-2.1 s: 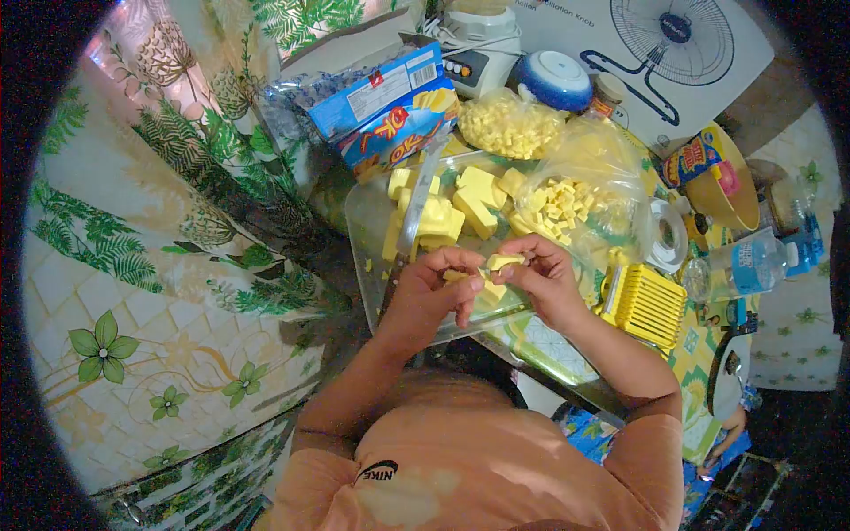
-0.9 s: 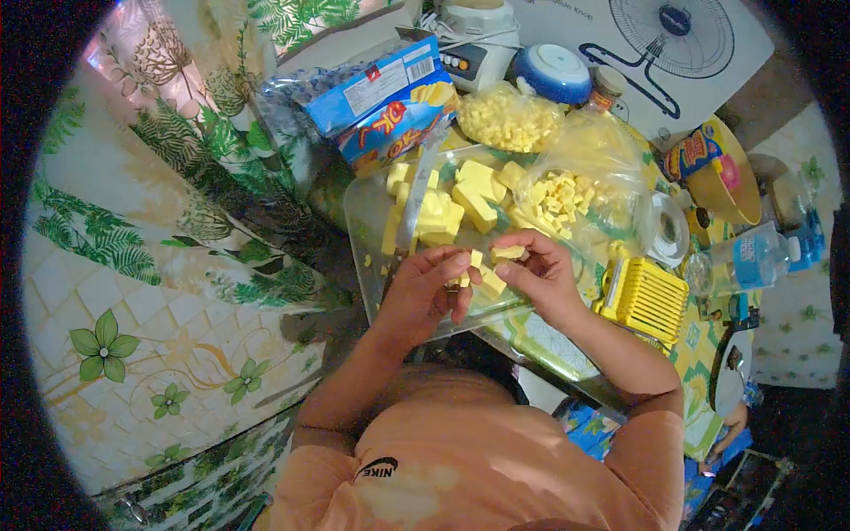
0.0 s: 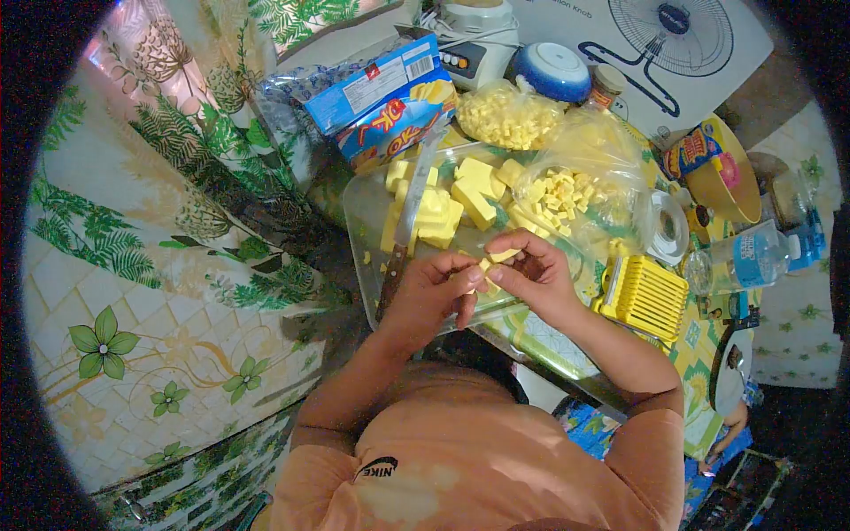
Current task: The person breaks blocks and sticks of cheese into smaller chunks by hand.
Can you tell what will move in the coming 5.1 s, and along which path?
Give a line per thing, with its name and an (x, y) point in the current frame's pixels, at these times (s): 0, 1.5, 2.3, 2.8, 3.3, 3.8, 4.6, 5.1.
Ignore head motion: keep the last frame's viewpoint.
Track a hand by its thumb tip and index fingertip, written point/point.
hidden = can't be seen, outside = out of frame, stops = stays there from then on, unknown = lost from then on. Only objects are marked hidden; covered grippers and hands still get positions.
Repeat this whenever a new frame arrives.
yellow cheese stick: (499, 256) (484, 262) (484, 256) (477, 263) (485, 278) (468, 268) (487, 261) (484, 260)
left hand: (476, 274)/(481, 281) (464, 256)/(468, 303) (459, 251)/(484, 261) (460, 250)/(484, 264) (474, 272)/(491, 267) (455, 251)/(480, 246) (480, 254)/(498, 238) (472, 255)/(493, 232)
right hand: (494, 273)/(494, 247) (499, 263)/(501, 250) (511, 258)/(499, 248) (509, 255)/(502, 239) (534, 240)/(532, 208) (530, 247)/(527, 222) (508, 276)/(514, 255) (507, 272)/(506, 250)

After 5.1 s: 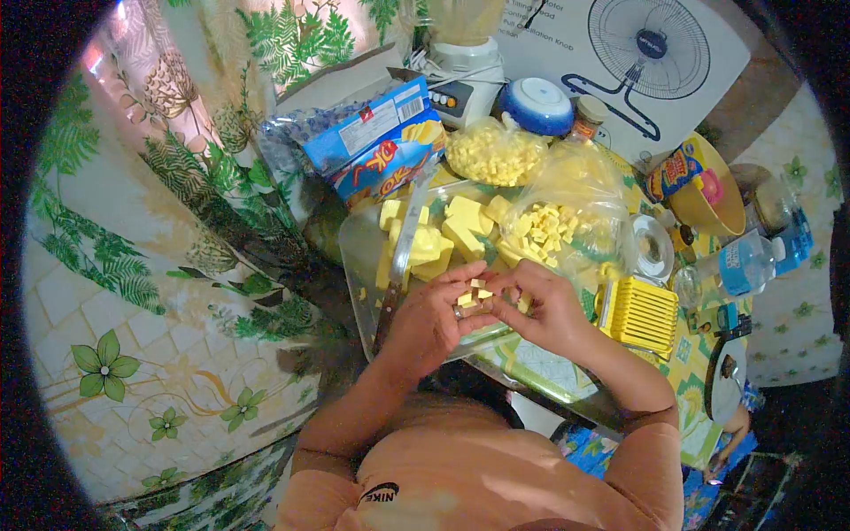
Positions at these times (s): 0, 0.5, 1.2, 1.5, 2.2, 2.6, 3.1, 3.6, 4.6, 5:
yellow cheese stick: (474, 295) (475, 308) (484, 296) (492, 278) (497, 277) (492, 281) (495, 272) (502, 277) (489, 294) (489, 293)
left hand: (463, 290)/(482, 267) (477, 307)/(498, 279) (470, 297)/(485, 269) (466, 285)/(473, 258) (459, 285)/(464, 257) (463, 289)/(463, 256) (468, 274)/(471, 247) (465, 276)/(461, 256) (484, 291)/(487, 290) (480, 288)/(486, 292)
right hand: (496, 305)/(494, 284) (491, 314)/(484, 292) (493, 306)/(494, 290) (508, 270)/(500, 269) (508, 269)/(494, 260) (492, 291)/(486, 276) (498, 274)/(491, 266) (500, 280)/(490, 270) (495, 302)/(492, 288) (494, 302)/(491, 287)

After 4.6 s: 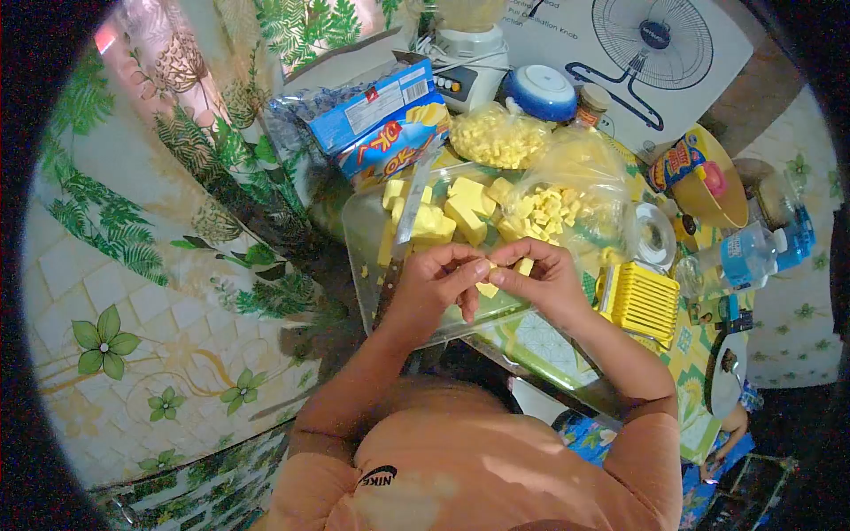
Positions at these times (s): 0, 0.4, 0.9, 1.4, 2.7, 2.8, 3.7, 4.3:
yellow cheese stick: (490, 269) (490, 269) (488, 267) (490, 268) (451, 288) (461, 277) (471, 277) (560, 210)
left hand: (485, 266)/(488, 266) (481, 263)/(487, 268) (476, 261)/(482, 267) (479, 263)/(485, 268) (426, 270)/(436, 262) (432, 278)/(439, 267) (463, 286)/(466, 268) (430, 264)/(438, 242)
right hand: (496, 277)/(494, 264) (495, 278)/(492, 263) (495, 274)/(491, 262) (493, 278)/(491, 265) (466, 301)/(464, 286) (468, 282)/(462, 278) (479, 287)/(466, 287) (560, 226)/(563, 202)

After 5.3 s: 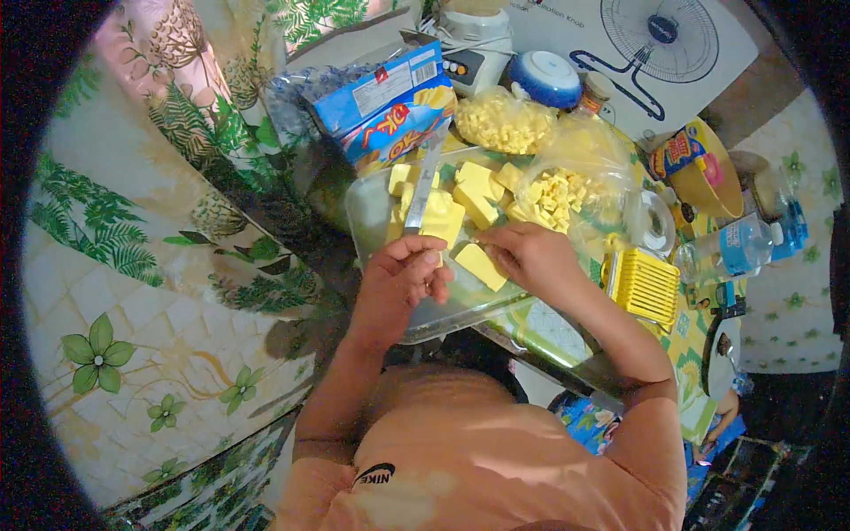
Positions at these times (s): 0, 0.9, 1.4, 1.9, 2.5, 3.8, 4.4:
yellow cheese stick: (528, 224) (528, 224) (528, 228) (504, 253) (494, 247) (497, 260) (489, 250)
left hand: (431, 256)/(442, 248) (443, 254)/(452, 242) (466, 250)/(470, 247) (490, 256)/(486, 245) (471, 249)/(480, 244) (486, 271)/(486, 259) (471, 253)/(481, 254)
right hand: (496, 250)/(490, 239) (574, 202)/(579, 194) (532, 244)/(522, 222) (511, 266)/(502, 242) (508, 259)/(497, 239) (499, 274)/(494, 264) (500, 260)/(492, 255)

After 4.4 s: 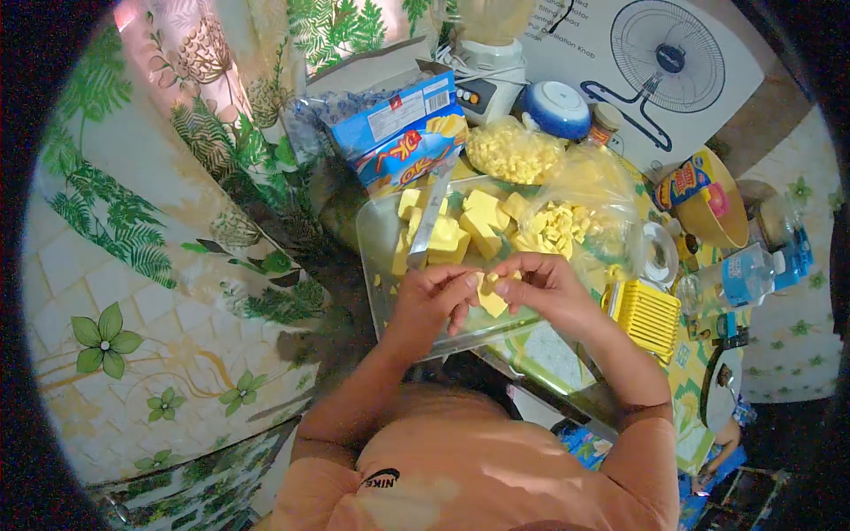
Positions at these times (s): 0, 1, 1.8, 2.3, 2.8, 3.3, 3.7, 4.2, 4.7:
yellow cheese stick: (490, 277) (490, 291) stops
left hand: (471, 279)/(481, 280) (484, 293)/(487, 293) (487, 281)/(494, 266) (478, 297)/(495, 299) (478, 299)/(493, 304) (481, 295)/(497, 300) (481, 285)/(498, 291) (477, 286)/(492, 292) (483, 300)/(489, 310)
right hand: (499, 288)/(492, 282) (504, 300)/(502, 286) (501, 302)/(494, 289) (505, 305)/(496, 288) (502, 317)/(495, 291) (499, 313)/(493, 283) (502, 301)/(501, 280) stops

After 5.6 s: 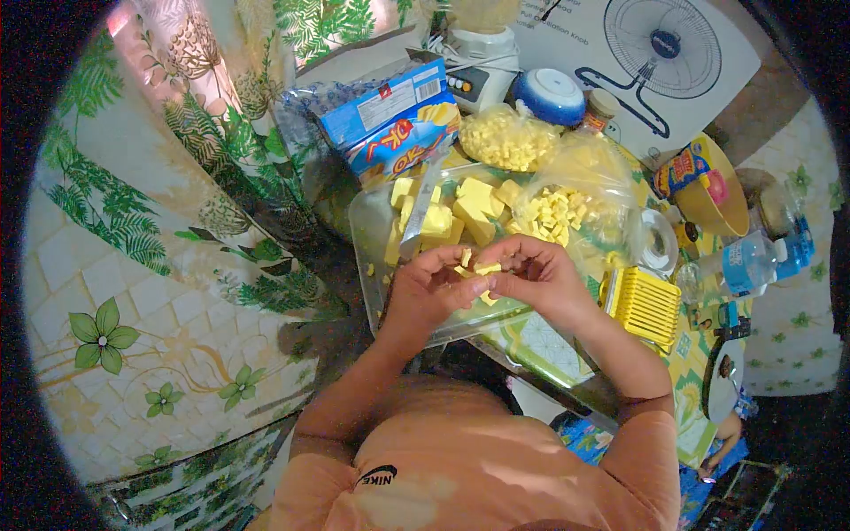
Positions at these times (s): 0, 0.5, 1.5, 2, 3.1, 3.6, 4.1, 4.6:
left hand: (478, 283)/(474, 261) (470, 276)/(468, 255) (467, 272)/(470, 261) (476, 284)/(480, 276) (464, 281)/(476, 281) (462, 278)/(473, 283) (479, 288)/(486, 289) (479, 287)/(486, 286)
right hand: (491, 285)/(484, 261) (496, 274)/(486, 259) (493, 274)/(485, 257) (495, 275)/(496, 261) (494, 275)/(492, 263) (573, 213)/(571, 200) (502, 286)/(492, 260) (502, 280)/(493, 266)

